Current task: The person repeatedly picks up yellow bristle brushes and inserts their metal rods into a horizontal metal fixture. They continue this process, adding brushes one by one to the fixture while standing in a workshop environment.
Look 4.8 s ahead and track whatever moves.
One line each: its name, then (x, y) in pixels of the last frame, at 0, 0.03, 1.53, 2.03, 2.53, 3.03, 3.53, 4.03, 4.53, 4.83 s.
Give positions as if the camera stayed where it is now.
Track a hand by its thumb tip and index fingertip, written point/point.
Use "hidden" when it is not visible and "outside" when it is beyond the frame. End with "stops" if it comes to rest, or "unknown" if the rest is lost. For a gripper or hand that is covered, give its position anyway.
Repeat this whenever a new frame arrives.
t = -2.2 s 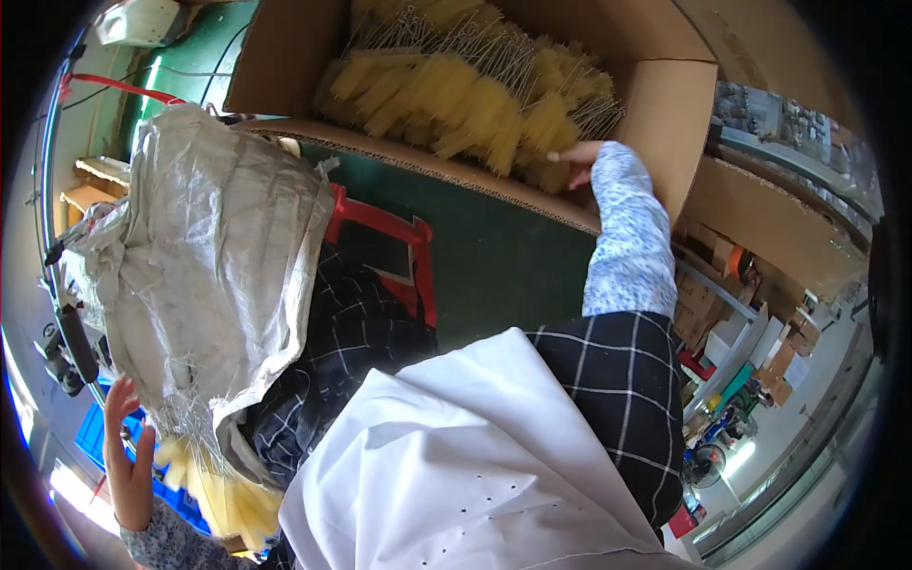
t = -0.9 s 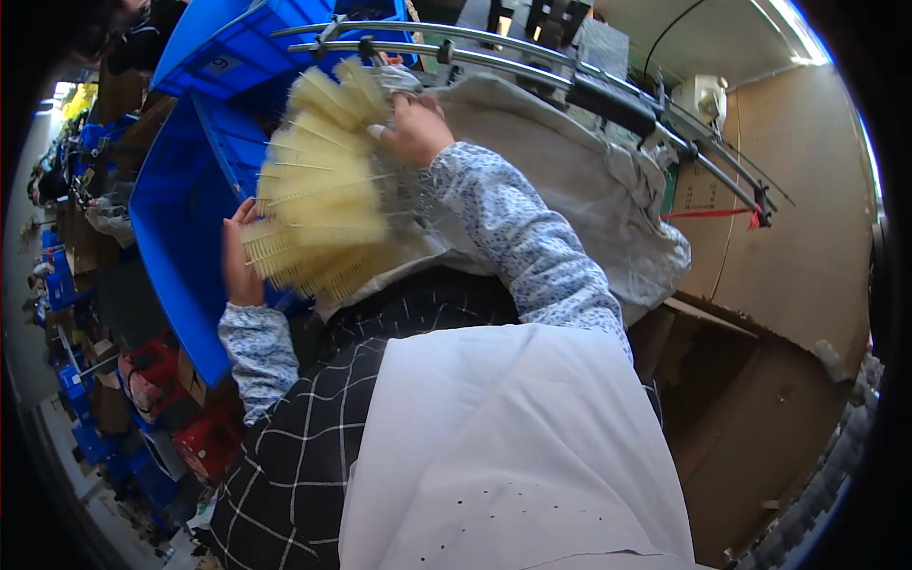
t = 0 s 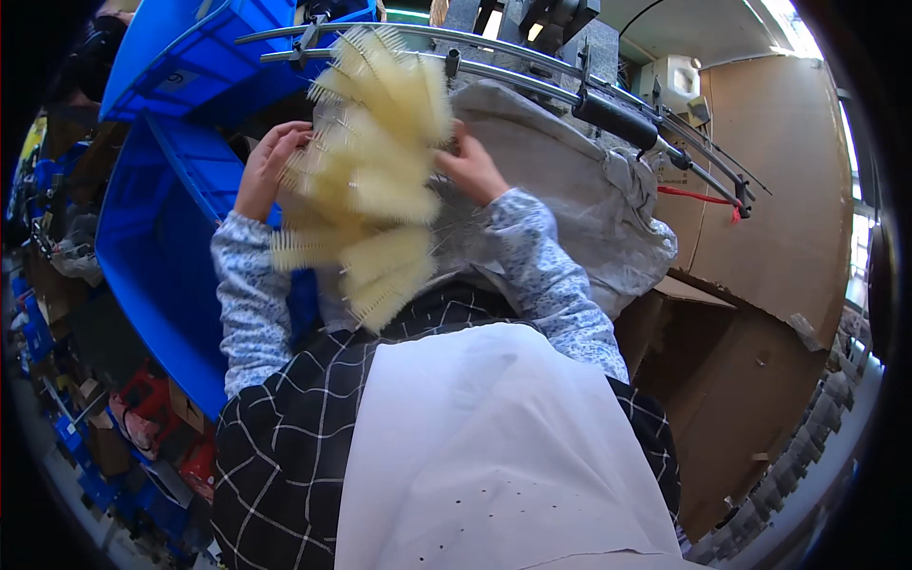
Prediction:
bunch of yellow bristle brushes: (370, 178) (371, 179) (355, 152) (388, 184) (377, 181) (389, 162) stops
sliding metal carriage with black grip: (616, 118) (616, 118) (616, 118) (616, 118) (616, 118) (616, 118) (616, 118) (616, 118) (605, 120) (577, 107)
yellow bristle brush: hidden hidden hidden hidden (443, 128) (631, 81) (605, 56) (604, 51) (616, 59) (589, 44)
yellow bristle brush: hidden hidden hidden hidden hidden (415, 79) (435, 73) (459, 68) (461, 73) (452, 56)
left hand: (293, 133)/(307, 124) (290, 142)/(304, 130) (392, 236)/(390, 213) (395, 171)/(435, 125) (397, 76)/(412, 40) (388, 80)/(415, 52) (401, 60)/(425, 38) (431, 52)/(451, 18) (421, 64)/(442, 20) (402, 41)/outside
right hand: (437, 149)/(442, 118) (442, 145)/(446, 116) (432, 189)/(428, 146) (441, 184)/(445, 141) (454, 171)/(468, 135) (628, 97)/(641, 78) (615, 72)/(614, 55) (613, 63)/(601, 43) (643, 93)/(653, 78) (626, 80)/(630, 64)

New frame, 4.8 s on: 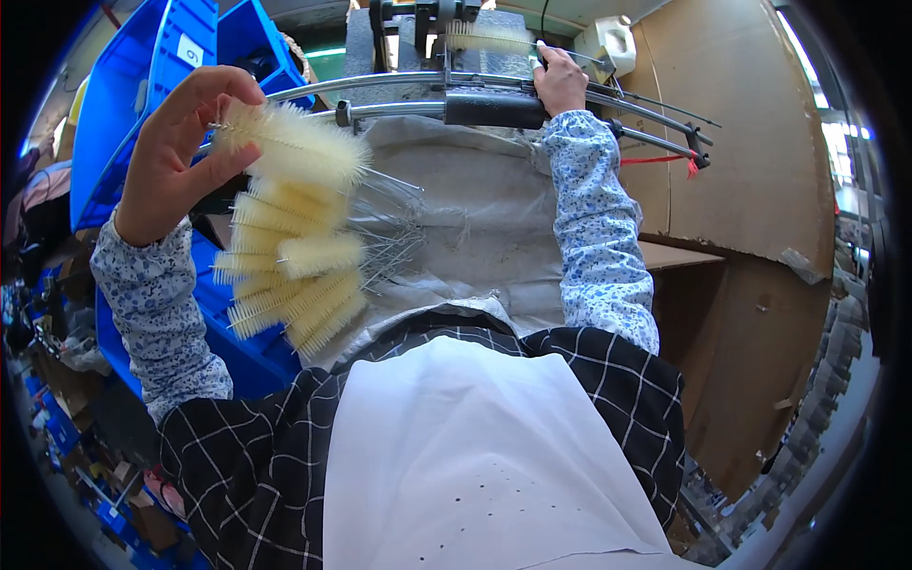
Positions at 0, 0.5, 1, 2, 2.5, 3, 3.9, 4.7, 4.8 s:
sliding metal carriage with black grip: (494, 108) (404, 104) (515, 109) (505, 111) (505, 111) (505, 111) (404, 105) (515, 110) (515, 110)
yellow bristle brush: (489, 40) (415, 29) (510, 40) (456, 257) stops
yellow bristle brush: (299, 145) (309, 146) (279, 143) (495, 54) (488, 47) (494, 43) (413, 34) (556, 80) (527, 151)
yellow bristle brush: hidden hidden hidden hidden (312, 138) (309, 135) (324, 138) (360, 125) (384, 121)
left hand: (250, 155)/(252, 96) (258, 157)/(261, 97) (224, 150)/(225, 103) (289, 121)/(286, 74) (274, 144)/(289, 111) (268, 141)/(288, 101) (277, 135)/(296, 102) (291, 118)/(308, 79) (325, 112)/(344, 73)
right hand: (541, 63)/(543, 45) (466, 50)/(469, 37) (554, 61)/(555, 49) (514, 77)/(505, 59) (514, 58)/(502, 42) (530, 56)/(536, 30) (464, 52)/(467, 39) (612, 105)/(603, 96) (598, 145)/(584, 127)

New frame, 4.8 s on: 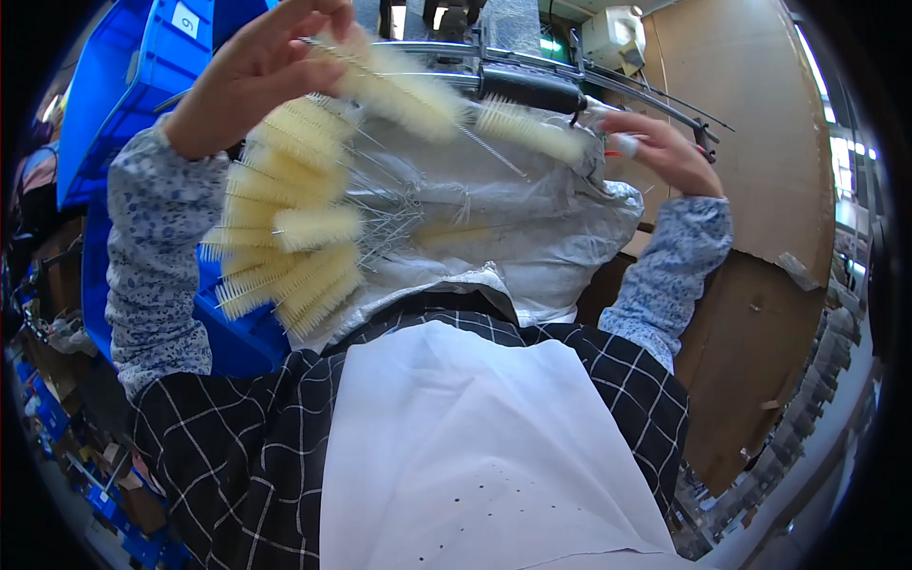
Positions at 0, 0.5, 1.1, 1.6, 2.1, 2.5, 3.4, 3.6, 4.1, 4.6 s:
sliding metal carriage with black grip: (530, 88) (530, 88) (530, 88) (527, 88) (440, 77) (463, 75) (535, 87) stops
yellow bristle brush: (532, 130) (464, 225) (464, 225) (464, 225) (464, 225) (464, 225) hidden hidden hidden hidden
yellow bristle brush: (395, 88) (512, 24) (503, 20) (521, 19) (441, 8) (466, 8) (467, 220) stops
yellow bristle brush: hidden hidden (313, 113) (329, 98) (296, 101) (304, 87) (473, 91) (433, 85) (504, 22) (514, 17)
left hand: (333, 75)/(356, 34) (287, 73)/(280, 38) (291, 107)/(295, 83) (280, 75)/(301, 50) (240, 50)/(261, 11) (242, 57)/(265, 16) (417, 65)/(439, 29) (369, 84)/(388, 29) (294, 114)/(308, 85) (289, 107)/(331, 62)
right hand: (608, 130)/(594, 111) (539, 44)/(538, 27) (536, 35)/(526, 21) (563, 48)/(574, 28) (498, 30)/(503, 17) (519, 36)/(520, 22) (528, 131)/(500, 114) (467, 88)/(454, 72) (524, 31)/(515, 17) (533, 24)/(529, 5)

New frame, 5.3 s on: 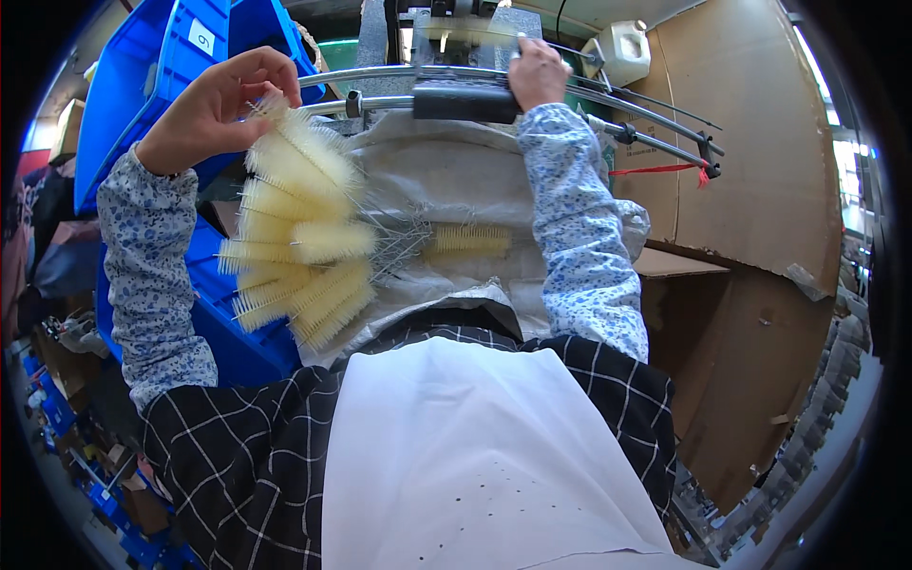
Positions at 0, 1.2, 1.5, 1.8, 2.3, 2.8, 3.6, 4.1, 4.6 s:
sliding metal carriage with black grip: (466, 100) (521, 107) (521, 107) (521, 107) (521, 107) (520, 107) (464, 96) (537, 106) (526, 105)
yellow bristle brush: (469, 33) (535, 113) (466, 242) stops
yellow bristle brush: (309, 145) (376, 111) (415, 122) (507, 47) (503, 42) (515, 37) (468, 27) (530, 43) (471, 228)
yellow bristle brush: hidden hidden hidden (307, 153) (297, 135) (307, 130) (315, 102) (359, 135) (421, 131)
left hand: (261, 128)/(294, 91) (328, 78)/(343, 40) (384, 116)/(395, 61) (281, 169)/(295, 131) (258, 129)/(275, 97) (268, 121)/(287, 85) (265, 96)/(289, 54) (299, 117)/(320, 79) (381, 143)/(394, 92)
right hand: (521, 56)/(523, 43) (606, 114)/(594, 112) (455, 118)/(437, 103) (538, 59)/(522, 41) (525, 47)/(514, 32) (559, 64)/(567, 44) (515, 53)/(517, 42) (589, 56)/(588, 52) (473, 126)/(456, 122)

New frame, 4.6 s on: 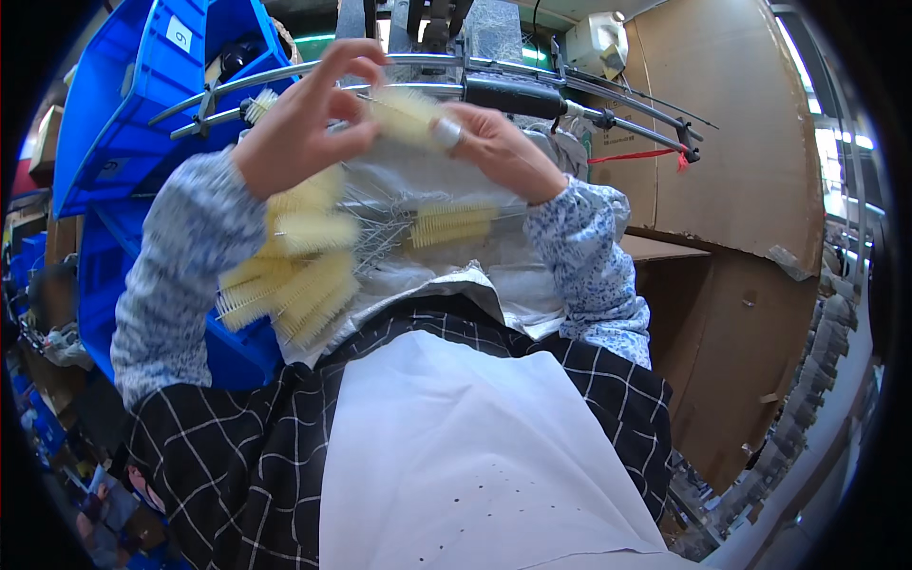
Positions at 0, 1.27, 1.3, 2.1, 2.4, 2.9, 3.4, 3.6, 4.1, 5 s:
sliding metal carriage with black grip: (513, 94) (513, 94) (513, 94) (471, 88) (395, 79) (505, 89) stops
yellow bristle brush: (408, 117) (485, 32) (487, 31) (468, 22) (411, 9) (500, 26) (506, 116) (441, 202) stops
yellow bristle brush: (316, 232) (315, 208) (316, 201) (279, 161) (294, 132) (270, 144) (378, 94) (421, 111) (488, 30) (498, 27)
left hand: (369, 128)/(383, 75) (263, 212)/(282, 192) (258, 206)/(280, 185) (197, 192)/(225, 136) (217, 166)/(247, 114) (214, 153)/(227, 108) (319, 88)/(340, 51) (385, 113)/(402, 70) (269, 173)/(278, 144) (258, 151)/(281, 124)
right hand: (459, 112)/(440, 109) (519, 35)/(498, 23) (520, 34)/(499, 22) (518, 47)/(521, 30) (466, 31)/(466, 21) (554, 49)/(552, 36) (578, 101)/(565, 90) (446, 129)/(427, 114) (516, 44)/(509, 29) (544, 52)/(554, 31)

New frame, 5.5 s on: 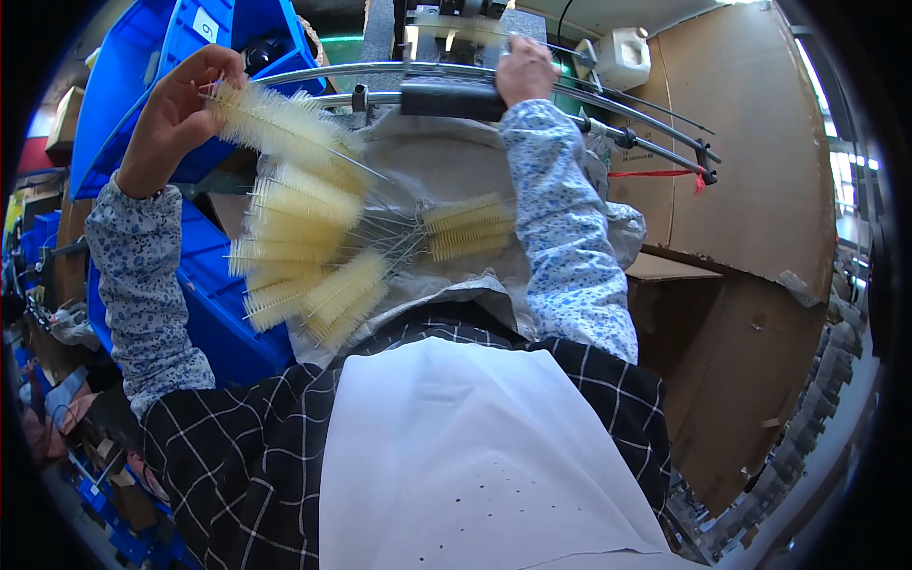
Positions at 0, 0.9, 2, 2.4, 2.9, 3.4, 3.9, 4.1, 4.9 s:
sliding metal carriage with black grip: (453, 98) (541, 107) (530, 108) (530, 108) (521, 106) (417, 94) (533, 108) (539, 109) (530, 107)
yellow bristle brush: (456, 28) (542, 45) (478, 226) stops
yellow bristle brush: (282, 125) (356, 109) (518, 46) (514, 36) (518, 39) (431, 23) (530, 41) (536, 40) (471, 210)
yellow bristle brush: hidden hidden (323, 148) (337, 135) (311, 117) (329, 115) (303, 104) (385, 106) (531, 48)
left hand: (215, 117)/(245, 71) (274, 82)/(310, 45) (299, 131)/(301, 112) (299, 120)/(308, 100) (250, 102)/(268, 70) (269, 95)/(293, 69) (241, 92)/(258, 54) (308, 84)/(331, 49) (299, 213)/(316, 176)
right hand: (511, 55)/(513, 45) (601, 65)/(596, 59) (543, 59)/(538, 46) (545, 49)/(530, 32) (567, 67)/(574, 49) (488, 47)/(490, 37) (580, 58)/(581, 53) (595, 59)/(591, 51) (554, 62)/(545, 46)

